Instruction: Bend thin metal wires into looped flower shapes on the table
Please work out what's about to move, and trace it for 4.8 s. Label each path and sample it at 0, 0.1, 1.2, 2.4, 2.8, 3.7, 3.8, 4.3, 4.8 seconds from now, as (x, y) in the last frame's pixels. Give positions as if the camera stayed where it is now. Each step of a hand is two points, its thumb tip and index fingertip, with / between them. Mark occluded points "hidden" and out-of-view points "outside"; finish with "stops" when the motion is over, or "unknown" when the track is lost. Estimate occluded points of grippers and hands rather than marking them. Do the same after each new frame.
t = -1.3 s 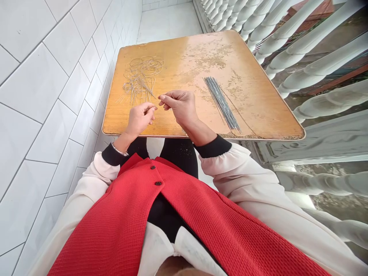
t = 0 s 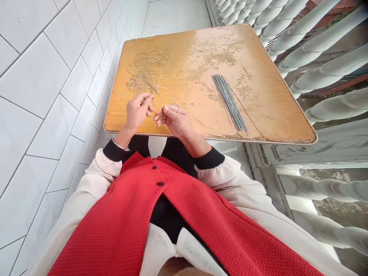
thin metal wire: (161, 112) (162, 112) (171, 108) (169, 109) (162, 111) (159, 111) (159, 111) (161, 111) (158, 114)
left hand: (151, 95)/(155, 99) (152, 96)/(155, 101) (151, 99)/(153, 104) (144, 98)/(157, 103) (140, 106)/(151, 104) (149, 107)/(155, 120) (149, 107)/(155, 120) (141, 106)/(153, 122) (130, 101)/(144, 118)
right hand: (159, 101)/(157, 115) (159, 102)/(158, 115) (167, 102)/(165, 103) (171, 94)/(167, 107) (165, 99)/(164, 108) (160, 105)/(163, 113) (160, 105)/(163, 113) (165, 99)/(167, 107) (163, 102)/(165, 110)

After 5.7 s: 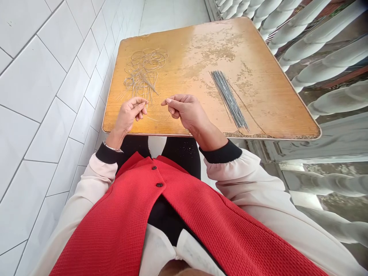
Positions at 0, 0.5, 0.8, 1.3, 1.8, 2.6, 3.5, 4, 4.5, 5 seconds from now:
thin metal wire: (159, 120) (161, 117) (163, 115) (165, 115) (164, 117) (169, 111) (162, 120) stops
left hand: (148, 101)/(147, 105) (148, 107)/(149, 108) (147, 103)/(146, 106) (145, 105)/(145, 107) (148, 107)/(147, 109) (152, 108)/(149, 112) (148, 106)/(142, 111) (150, 105)/(147, 109) (148, 103)/(147, 106) (146, 106)/(147, 106)
right hand: (161, 100)/(163, 107) (166, 92)/(165, 106) (171, 94)/(167, 100) (170, 97)/(162, 104) (169, 97)/(158, 114) (171, 95)/(166, 111) (165, 100)/(168, 110) (165, 101)/(164, 105) (171, 93)/(163, 102) (172, 88)/(165, 106)

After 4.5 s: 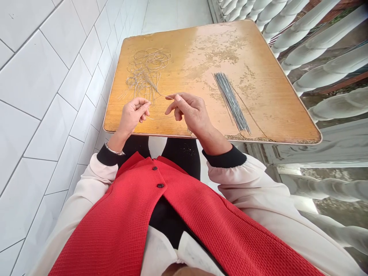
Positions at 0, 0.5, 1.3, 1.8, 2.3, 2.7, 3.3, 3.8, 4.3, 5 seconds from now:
thin metal wire: (164, 118) (165, 119) (167, 122) (172, 122) (170, 124) (168, 124) (162, 111) (162, 110) (168, 116) (170, 110)
left hand: (150, 102)/(149, 106) (148, 105)/(149, 105) (152, 105)/(154, 105) (160, 113)/(162, 123) (158, 111)/(160, 118) (158, 113)/(158, 110) (154, 108)/(156, 113) (157, 106)/(157, 108) (155, 105)/(158, 118) (152, 107)/(166, 112)
right hand: (174, 93)/(166, 102) (175, 88)/(167, 106) (165, 100)/(166, 106) (173, 95)/(172, 101) (168, 100)/(169, 106) (166, 100)/(170, 106) (159, 104)/(164, 109) (159, 102)/(165, 108) (164, 94)/(169, 101) (161, 97)/(165, 101)

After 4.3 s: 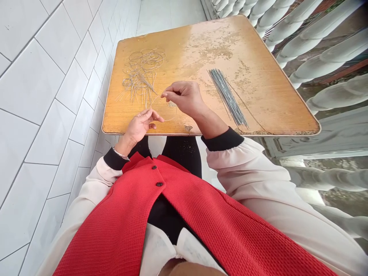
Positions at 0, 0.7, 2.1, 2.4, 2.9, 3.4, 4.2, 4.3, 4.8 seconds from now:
thin metal wire: (165, 115) (167, 110) (164, 108) (163, 109) (159, 105) (159, 107) (159, 103) (158, 103) (156, 101)
left hand: (151, 105)/(155, 117) (149, 107)/(162, 112) (143, 97)/(163, 104) (153, 108)/(154, 111) (146, 105)/(150, 106) (149, 105)/(153, 106) (149, 105)/(153, 105) (149, 106)/(154, 106) (148, 106)/(151, 102)
right hand: (160, 94)/(165, 101) (157, 97)/(161, 101) (157, 99)/(165, 103) (156, 96)/(160, 95) (167, 104)/(159, 108) (167, 102)/(162, 114) (162, 102)/(158, 102) (162, 102)/(157, 102) (165, 104)/(158, 104)

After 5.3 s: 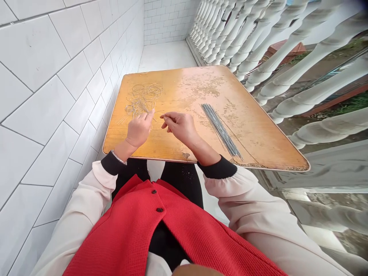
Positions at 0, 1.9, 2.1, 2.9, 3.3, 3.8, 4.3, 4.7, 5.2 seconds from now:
thin metal wire: (158, 113) (153, 89) hidden hidden hidden hidden hidden hidden hidden
thin metal wire: hidden hidden hidden hidden (227, 126) (229, 124) (216, 102) (170, 128) (168, 128)
left hand: (149, 118)/(152, 110) (150, 112)/(146, 116) (150, 112)/(146, 116) (167, 132)/(164, 135) (165, 132)/(163, 134) (164, 132)/(162, 135) (160, 126)/(162, 127) (147, 115)/(153, 113) (146, 111)/(148, 113)

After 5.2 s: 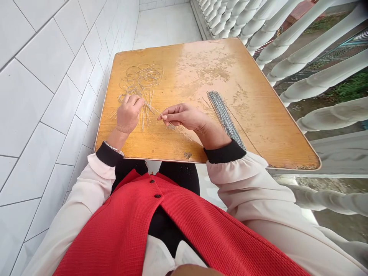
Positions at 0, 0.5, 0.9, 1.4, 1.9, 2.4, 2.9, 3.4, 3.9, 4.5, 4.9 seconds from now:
thin metal wire: (167, 121) (161, 111) (161, 113) (159, 113) (156, 113) (156, 115) (156, 115) (162, 111) (160, 110) (162, 105) (162, 104)
left hand: (141, 102)/(144, 104) (143, 101)/(141, 104) (147, 101)/(147, 106) (153, 107)/(153, 109) (153, 106)/(153, 108) (154, 104)/(151, 107) (154, 104)/(153, 106) (160, 118)/(159, 116) (156, 121)/(157, 118) (148, 114)/(151, 118) (149, 112)/(150, 117)
right hand: (159, 118)/(159, 119) (160, 110)/(161, 113) (158, 107)/(161, 110) (159, 106)/(160, 107) (155, 110)/(158, 111) (154, 113)/(156, 116) (153, 113)/(158, 115) (161, 103)/(165, 109) (159, 107)/(162, 108) (158, 109)/(165, 112) (159, 108)/(166, 110)

